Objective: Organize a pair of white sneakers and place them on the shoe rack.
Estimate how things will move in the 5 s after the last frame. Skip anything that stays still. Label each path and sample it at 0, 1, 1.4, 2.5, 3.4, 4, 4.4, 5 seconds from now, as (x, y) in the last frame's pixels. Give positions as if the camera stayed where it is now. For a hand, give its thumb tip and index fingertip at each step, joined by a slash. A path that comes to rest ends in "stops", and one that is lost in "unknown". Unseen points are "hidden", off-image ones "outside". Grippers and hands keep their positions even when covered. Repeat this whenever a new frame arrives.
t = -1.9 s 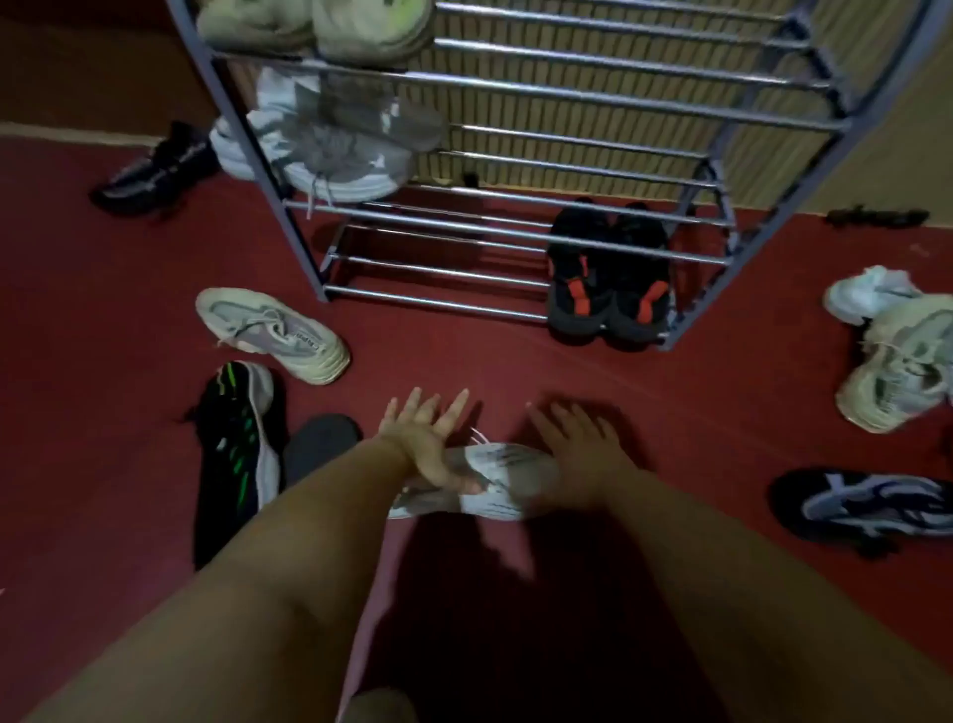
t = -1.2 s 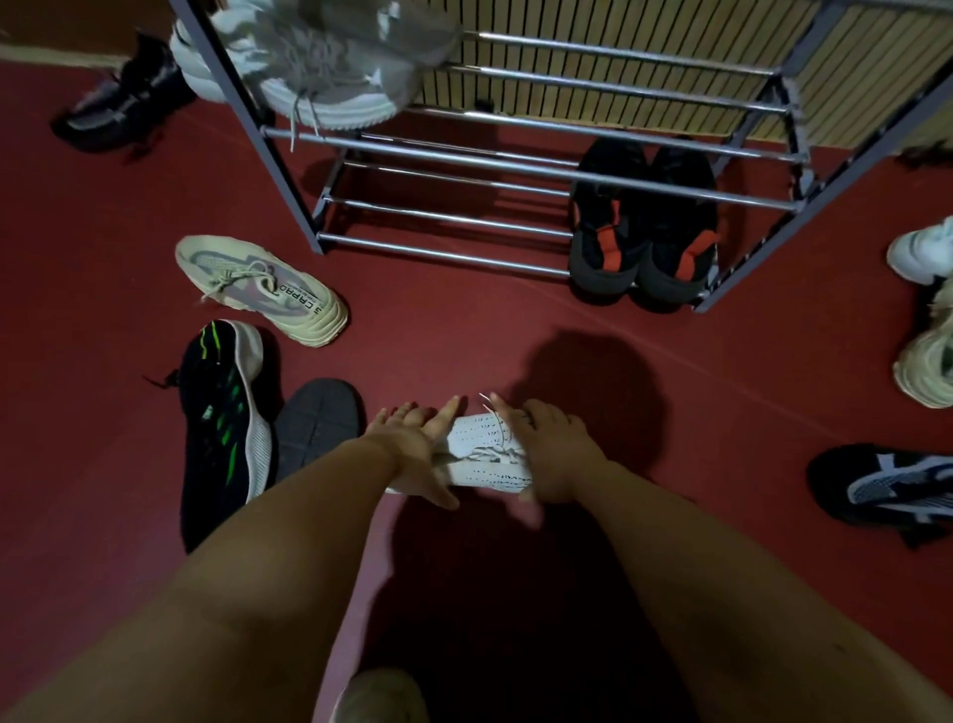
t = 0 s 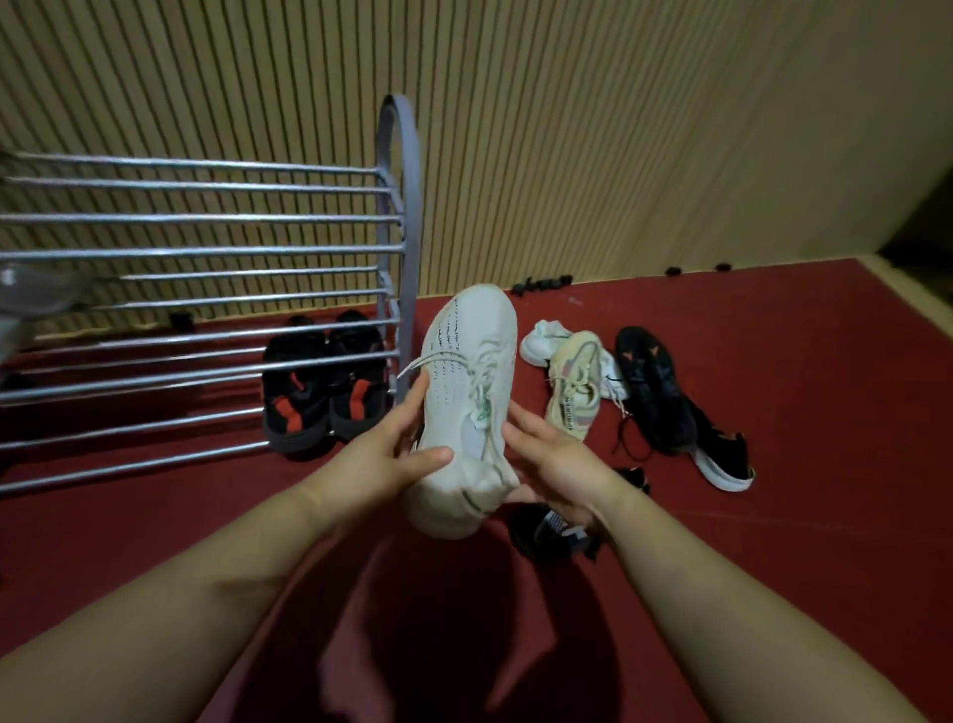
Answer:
white sneaker with green marks: (466, 405) (606, 265) (564, 223) (550, 267) (546, 285) (511, 287) (517, 283) (524, 307)
white sneaker with green marks: (548, 346) (548, 346) (548, 346) (548, 346) (548, 346) (580, 360) (576, 374) (552, 361)
beige sneaker with gray stripe: (575, 385) (575, 385) (575, 385) (526, 402) stops
left hand: (453, 455)/(436, 367) (584, 333)/(574, 275) (558, 288)/(545, 239) (545, 316)/(534, 277) (540, 336)/(530, 295) (506, 337)/(496, 298) (514, 328)/(496, 294) (515, 353)/(505, 314)
right hand: (496, 425)/(488, 393) (613, 300)/(602, 288) (609, 317)/(609, 314) (536, 380)/(529, 372) (576, 372)/(579, 362) (531, 330)/(542, 304) (535, 379)/(525, 347) (554, 362)/(584, 359)

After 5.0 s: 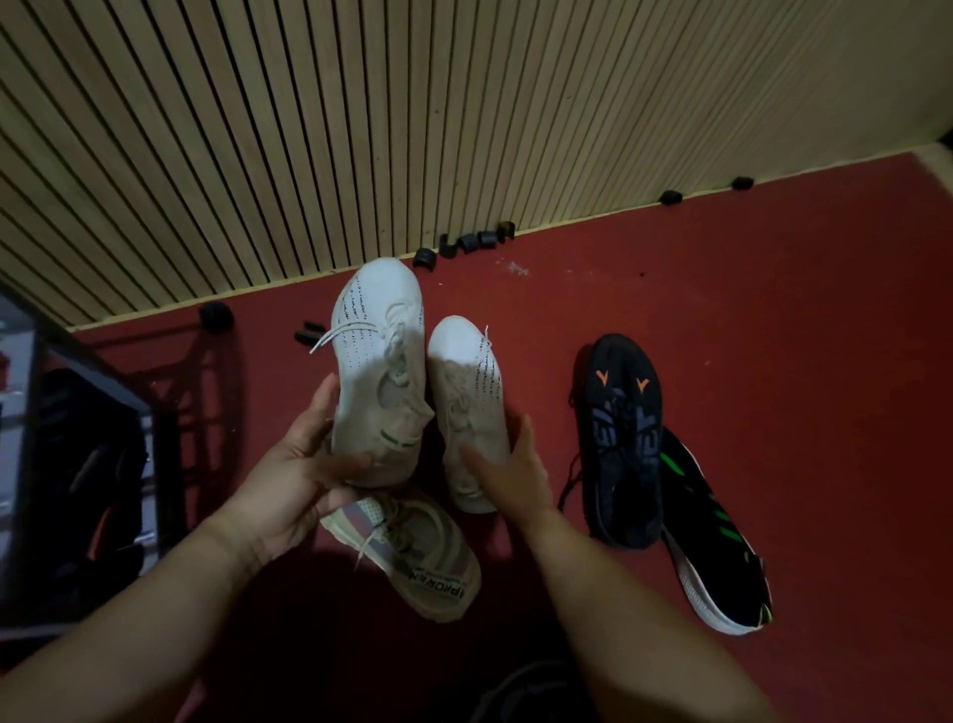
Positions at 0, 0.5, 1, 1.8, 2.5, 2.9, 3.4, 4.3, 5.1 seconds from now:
white sneaker with green marks: (380, 370) (358, 405) (359, 404) (435, 337) outside hidden hidden hidden outside
white sneaker with green marks: (468, 408) (449, 384) (460, 381) (564, 354) hidden hidden hidden hidden outside
left hand: (367, 464)/(349, 375) (381, 454)/(350, 395) (422, 480)/(346, 386) (457, 444)/(417, 354) outside unknown
right hand: (458, 439)/(519, 407) (449, 462)/(518, 404) (460, 471)/(518, 403) (528, 450)/(622, 377) outside/(665, 702) unknown

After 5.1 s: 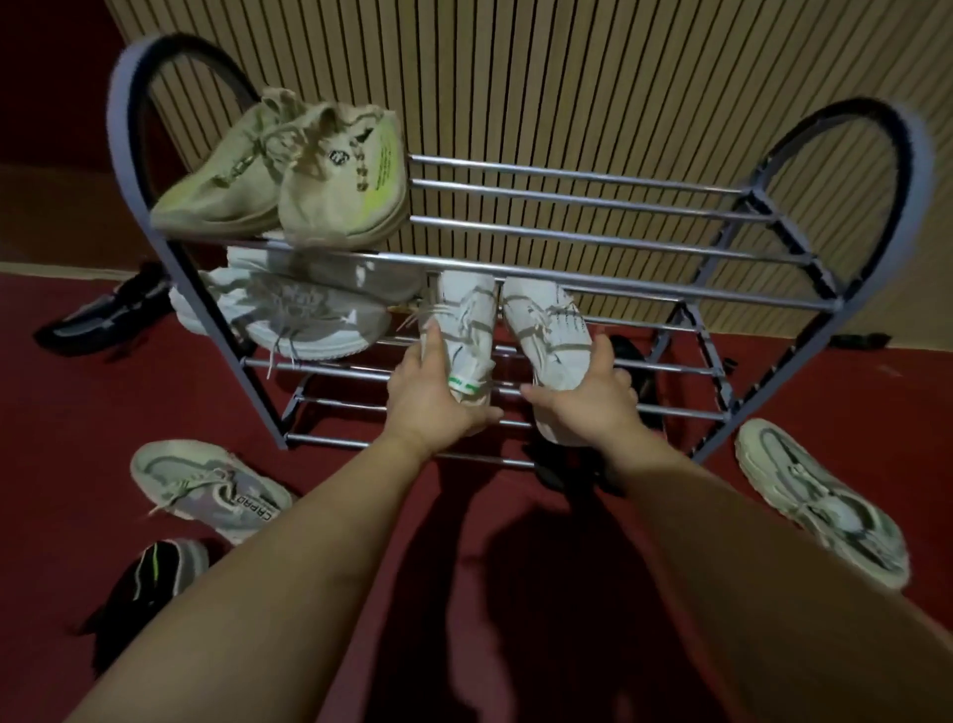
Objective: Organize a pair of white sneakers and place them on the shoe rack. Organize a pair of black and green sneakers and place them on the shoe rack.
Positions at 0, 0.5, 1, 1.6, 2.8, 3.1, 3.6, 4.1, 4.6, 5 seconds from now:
white sneaker with green marks: (551, 343) (534, 347) (529, 331) (538, 325) stops
black and green sneaker: (146, 596) (146, 596) (146, 596) (146, 596) (207, 642) (184, 604) (227, 533) (137, 496) (458, 526) (818, 638)
left hand: (504, 414)/(432, 318) (460, 426)/(429, 319) (458, 397)/(434, 316) (332, 464)/(312, 393) (213, 659)/(119, 600) (162, 679)/(143, 603) (90, 657)/(181, 515) outside/(67, 453) (406, 620)/(392, 449) outside/(807, 628)
right hand: (522, 386)/(597, 329) (483, 422)/(570, 325) (492, 392)/(563, 323) (402, 493)/(435, 413) (302, 619)/(326, 519) (287, 569)/(330, 488) (268, 481)/(255, 527) (135, 449)/(123, 481) (543, 512)/(525, 558) outside

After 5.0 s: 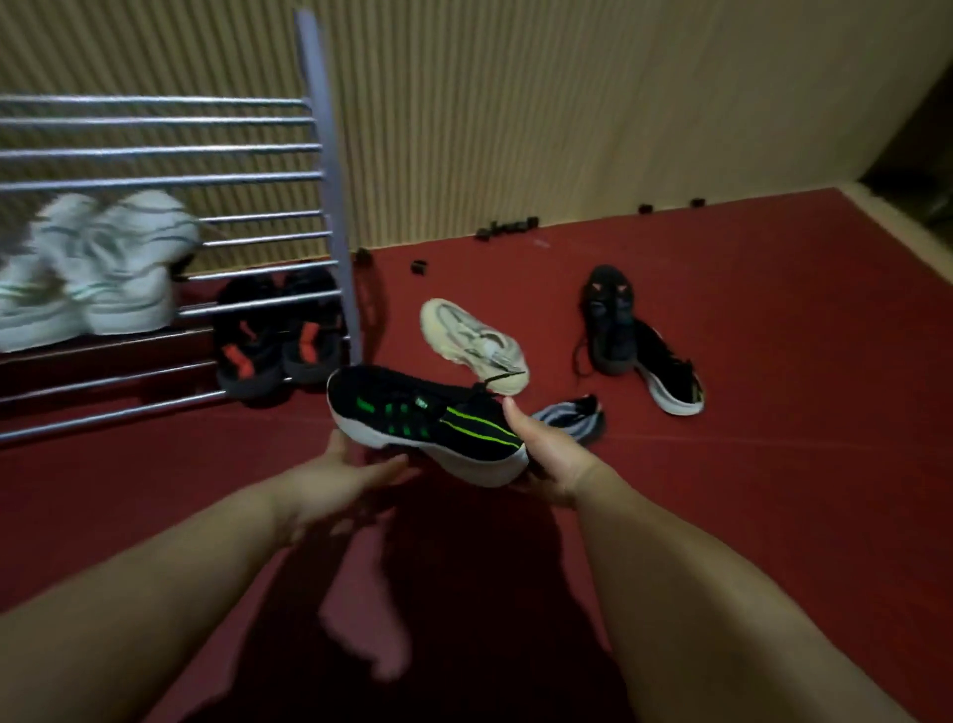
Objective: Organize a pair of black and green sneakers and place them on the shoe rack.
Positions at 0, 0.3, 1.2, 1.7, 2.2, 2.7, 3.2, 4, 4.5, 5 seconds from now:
black and green sneaker: (427, 423) (587, 338) (639, 265) (621, 283) (638, 319) (624, 321) (661, 314) (767, 322) (593, 261) (271, 343)
black and green sneaker: (666, 368) (666, 368) (666, 368) (663, 364) (649, 389) (658, 396) (710, 420) (846, 375) (606, 288) (456, 346)
dark sneaker with orange marks: (609, 319) (609, 319) (609, 319) (609, 319) (630, 329) (625, 343) (645, 365) (665, 399) stops
left hand: (409, 462)/(363, 408) (550, 390)/(503, 335) (565, 359)/(550, 279) (575, 351)/(569, 290) (590, 397)/(589, 331) (568, 405)/(574, 332) (595, 391)/(594, 315) (684, 401)/(672, 313) (498, 366)/(482, 260) (284, 450)/(294, 319)
right hand: (496, 401)/(478, 424) (586, 369)/(573, 362) (595, 363)/(611, 312) (661, 399)/(690, 372) (624, 415)/(691, 399) (642, 406)/(694, 401) (711, 460)/(767, 420) (841, 449)/(902, 408) (610, 344)/(645, 307) (454, 408)/(493, 352)

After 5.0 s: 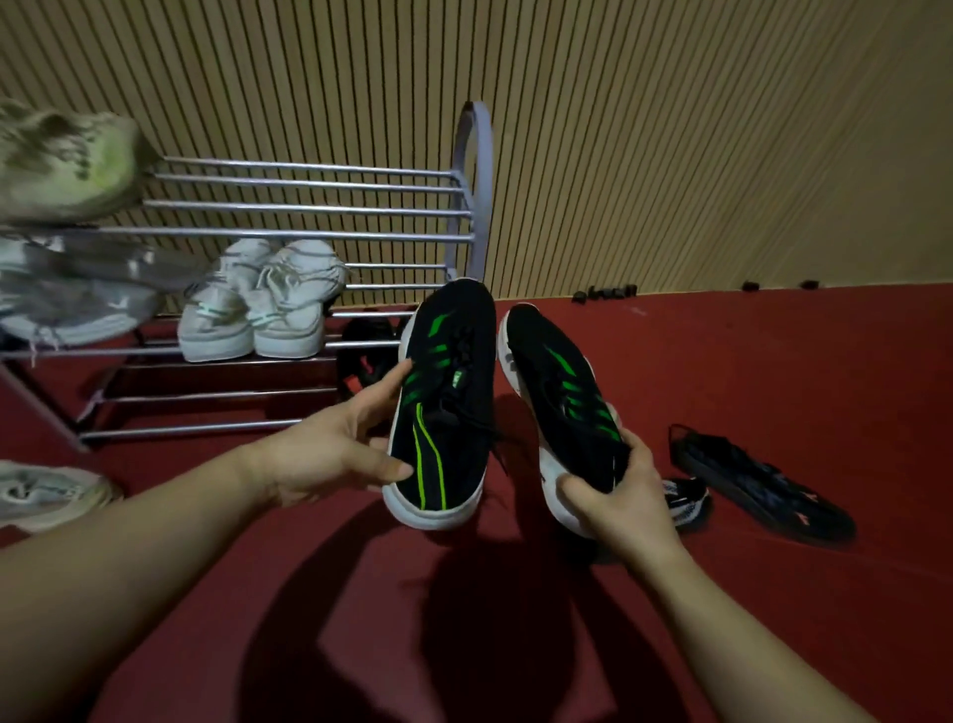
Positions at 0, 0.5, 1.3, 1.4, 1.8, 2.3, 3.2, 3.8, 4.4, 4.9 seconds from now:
black and green sneaker: (444, 400) (352, 372) (354, 347) (353, 337) (351, 333) (352, 332) (361, 319) (359, 314) stops
black and green sneaker: (563, 411) (429, 387) (417, 362) (418, 361) (416, 336) (420, 313) (427, 304) (423, 303) (433, 307) (438, 301)
left hand: (404, 494)/(424, 369) (312, 428)/(320, 343) (314, 371)/(331, 343) (313, 352)/(330, 329) (320, 354)/(332, 327) (317, 357)/(329, 333) (334, 342)/(339, 320) (375, 365)/(345, 316) (359, 363)/(314, 307) (191, 482)/(145, 417)
right hand: (562, 477)/(604, 424) (394, 453)/(456, 405) (368, 418)/(451, 378) (366, 411)/(449, 375) (375, 379)/(450, 343) (384, 344)/(454, 315) (392, 329)/(451, 302) (402, 351)/(429, 306) (400, 355)/(456, 318) (356, 461)/(409, 417)

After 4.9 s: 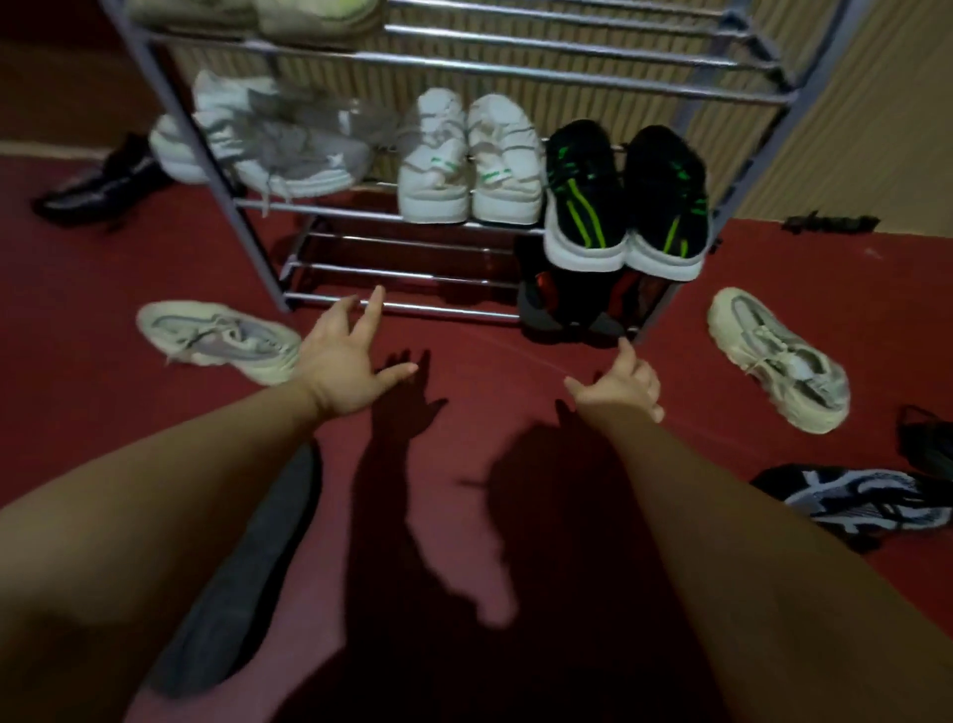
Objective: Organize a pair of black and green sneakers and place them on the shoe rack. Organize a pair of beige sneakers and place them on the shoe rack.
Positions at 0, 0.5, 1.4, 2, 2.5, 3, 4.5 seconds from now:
beige sneaker with gray stripe: (220, 338) (220, 338) (226, 338) (316, 397) (500, 388) (638, 403) (947, 431)
left hand: (417, 361)/(372, 285) (273, 417)/(200, 379) (317, 331)/(223, 329) (335, 445)/(273, 365) (486, 445)/(450, 361) (606, 464)/(624, 386) (841, 403)/(814, 369)
right hand: (567, 373)/(626, 336) (438, 424)/(481, 372) (409, 420)/(439, 360) (375, 385)/(412, 370) (522, 375)/(527, 359) (664, 382)/(672, 369) outside

